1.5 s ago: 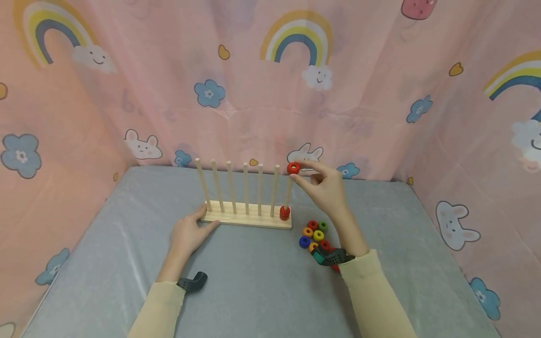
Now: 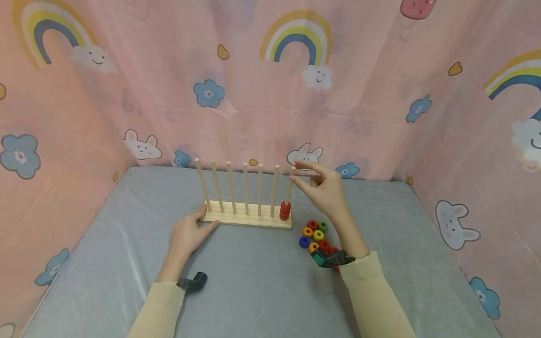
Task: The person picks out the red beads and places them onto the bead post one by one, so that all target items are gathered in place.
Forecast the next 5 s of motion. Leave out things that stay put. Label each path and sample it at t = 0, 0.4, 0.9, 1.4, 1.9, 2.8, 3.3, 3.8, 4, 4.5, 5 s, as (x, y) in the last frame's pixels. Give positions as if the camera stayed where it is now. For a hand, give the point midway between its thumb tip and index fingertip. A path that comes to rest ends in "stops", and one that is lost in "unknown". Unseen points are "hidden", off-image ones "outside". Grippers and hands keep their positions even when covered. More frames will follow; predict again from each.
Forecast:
right hand: (300, 171) (300, 171) (309, 178) (330, 197) (342, 223) (348, 245) (344, 251) (341, 253) (341, 252) (342, 251) (344, 246)

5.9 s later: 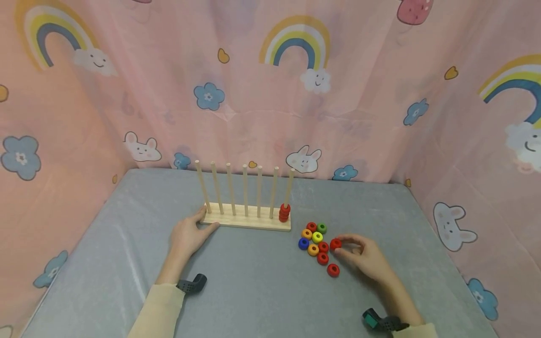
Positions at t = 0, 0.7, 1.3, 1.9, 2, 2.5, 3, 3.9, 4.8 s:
red wooden bead: (336, 244) (334, 231) (325, 222) (319, 216) (318, 215) (314, 210) (309, 204) (306, 195) (302, 176)
right hand: (341, 243) (339, 232) (330, 223) (324, 217) (324, 216) (320, 211) (316, 206) (313, 195) (310, 177)

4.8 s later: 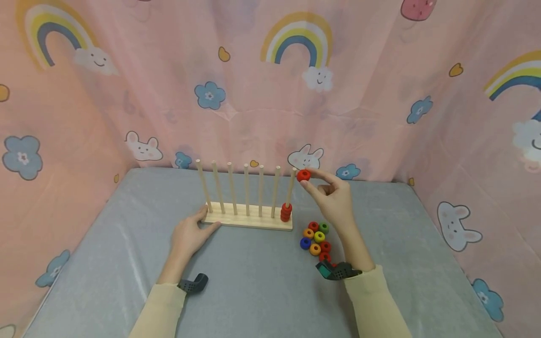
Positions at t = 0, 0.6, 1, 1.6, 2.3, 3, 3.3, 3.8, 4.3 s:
red wooden bead: (303, 176) (300, 167) (295, 167) (295, 170) (294, 174) (294, 174) (293, 174) (287, 203) (287, 203)
right hand: (311, 176) (307, 168) (302, 168) (302, 170) (300, 173) stops

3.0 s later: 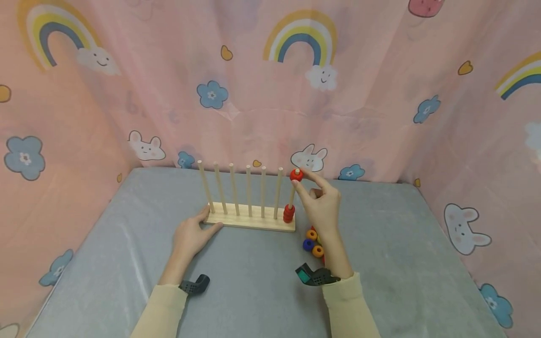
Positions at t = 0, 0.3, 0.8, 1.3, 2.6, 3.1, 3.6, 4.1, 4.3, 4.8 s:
red wooden bead: (297, 175) (296, 175) (290, 204) stops
right hand: (303, 175) (303, 175) (302, 176) (303, 175) (339, 229) (338, 238) (337, 242) (336, 245) stops

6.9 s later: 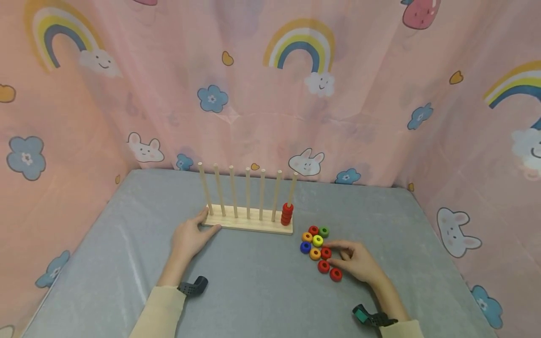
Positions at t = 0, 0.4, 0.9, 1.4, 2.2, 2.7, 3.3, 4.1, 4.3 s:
red wooden bead: (325, 253) (328, 245) (325, 225) (323, 210) (320, 202) (319, 193) (314, 186) (307, 177) (303, 175)
right hand: (331, 252) (334, 246) (330, 225) (329, 210) (326, 203) (325, 194) (320, 187) (312, 178) (310, 176)

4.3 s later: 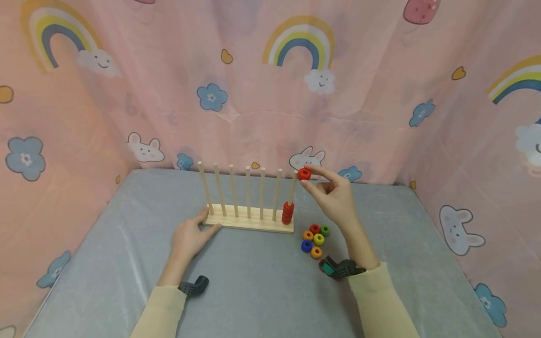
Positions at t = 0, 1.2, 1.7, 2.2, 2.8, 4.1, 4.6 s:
red wooden bead: (303, 174) (297, 170) (296, 173) (296, 173) (295, 176) (289, 201) (289, 201)
right hand: (310, 175) (303, 170) (302, 173) (302, 174) (301, 176) (304, 181) (326, 200)

